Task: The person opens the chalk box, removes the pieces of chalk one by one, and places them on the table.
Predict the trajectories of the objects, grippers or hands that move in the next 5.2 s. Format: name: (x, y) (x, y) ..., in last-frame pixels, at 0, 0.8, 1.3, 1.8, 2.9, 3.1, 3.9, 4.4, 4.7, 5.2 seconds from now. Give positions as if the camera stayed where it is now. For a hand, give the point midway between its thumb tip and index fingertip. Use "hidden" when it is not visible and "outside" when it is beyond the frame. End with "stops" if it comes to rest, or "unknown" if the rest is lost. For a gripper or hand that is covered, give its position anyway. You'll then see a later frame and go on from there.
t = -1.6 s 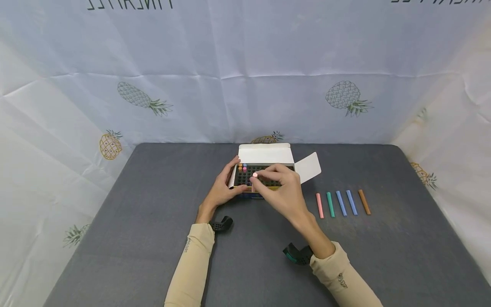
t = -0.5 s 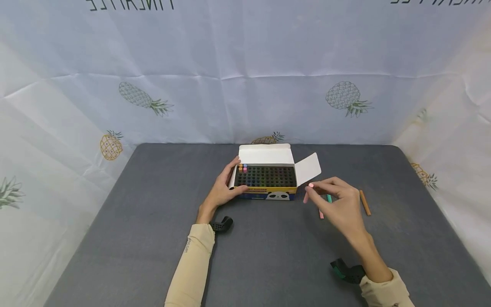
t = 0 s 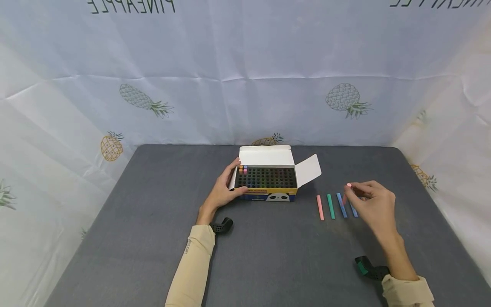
light pink chalk stick: (347, 194) (374, 200) (374, 204) (374, 199) (378, 205) stops
right hand: (351, 189) (380, 191) (377, 192) (377, 197) (376, 187) (374, 182) (337, 162) (297, 160) (277, 163) (250, 167)

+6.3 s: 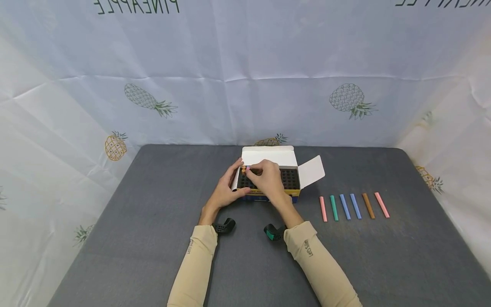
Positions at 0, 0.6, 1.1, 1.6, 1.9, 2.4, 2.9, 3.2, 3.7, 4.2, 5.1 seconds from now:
magenta chalk stick: (248, 170) (248, 165) (251, 171) (258, 180) (260, 185) (274, 192) (302, 191) (321, 188) (352, 192) (390, 197) (391, 196)
right hand: (246, 171) (245, 164) (249, 169) (257, 179) (258, 184) (273, 191) (304, 189) (324, 187) (357, 191) (394, 195) (395, 196)

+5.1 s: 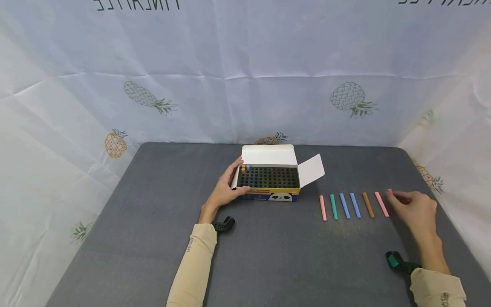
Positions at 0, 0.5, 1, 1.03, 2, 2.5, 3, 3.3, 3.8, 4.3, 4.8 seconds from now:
right hand: (395, 196) (393, 198) (393, 201) (393, 201) (385, 180) (353, 162) (301, 159) (277, 164) (255, 165) (246, 168) (246, 168)

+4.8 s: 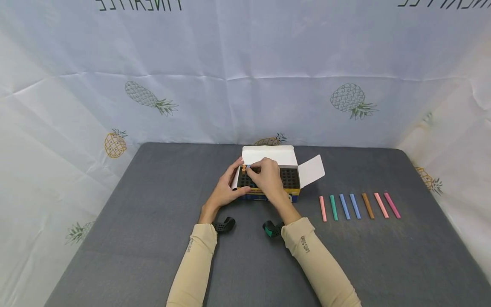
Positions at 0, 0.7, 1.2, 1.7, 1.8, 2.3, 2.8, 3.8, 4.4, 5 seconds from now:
blue chalk stick: (249, 166) (248, 163) (249, 159) (250, 170) (252, 174) (261, 187) (278, 186) (320, 188) (365, 190) (402, 194)
right hand: (246, 168) (246, 163) (247, 157) (249, 166) (250, 169) (260, 183) (277, 184) (326, 185) (368, 189) (405, 195)

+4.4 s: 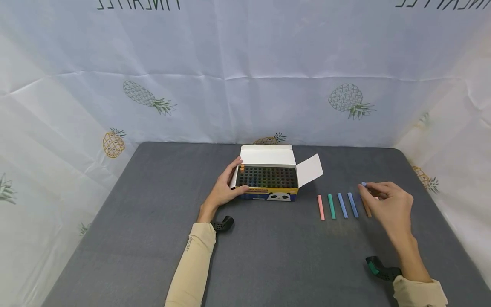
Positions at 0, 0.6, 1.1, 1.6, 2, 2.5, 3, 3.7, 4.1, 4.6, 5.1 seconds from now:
blue chalk stick: (362, 189) (398, 193) (398, 191) (394, 193) (394, 195) (394, 195) (396, 197) (399, 202) stops
right hand: (365, 188) (402, 194) (403, 193) (399, 194) (399, 198) (401, 199) (396, 189) (358, 161) (321, 154) (271, 158) (245, 165)

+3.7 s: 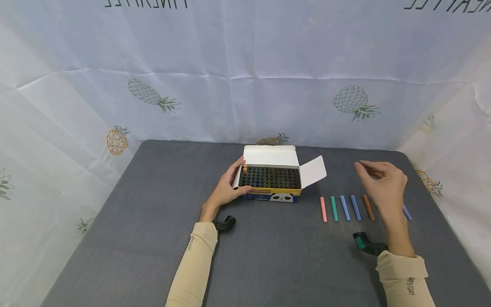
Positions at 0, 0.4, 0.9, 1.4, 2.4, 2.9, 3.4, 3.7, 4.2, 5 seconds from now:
orange chalk stick: (245, 169) (245, 169) (245, 169) (245, 169) (245, 167) (245, 163) (249, 164) (250, 173) (257, 184) (305, 184)
right hand: (362, 164) (324, 157) (274, 160) (248, 166) (243, 168) (242, 163) (248, 161) (248, 169) (258, 181) (307, 181)

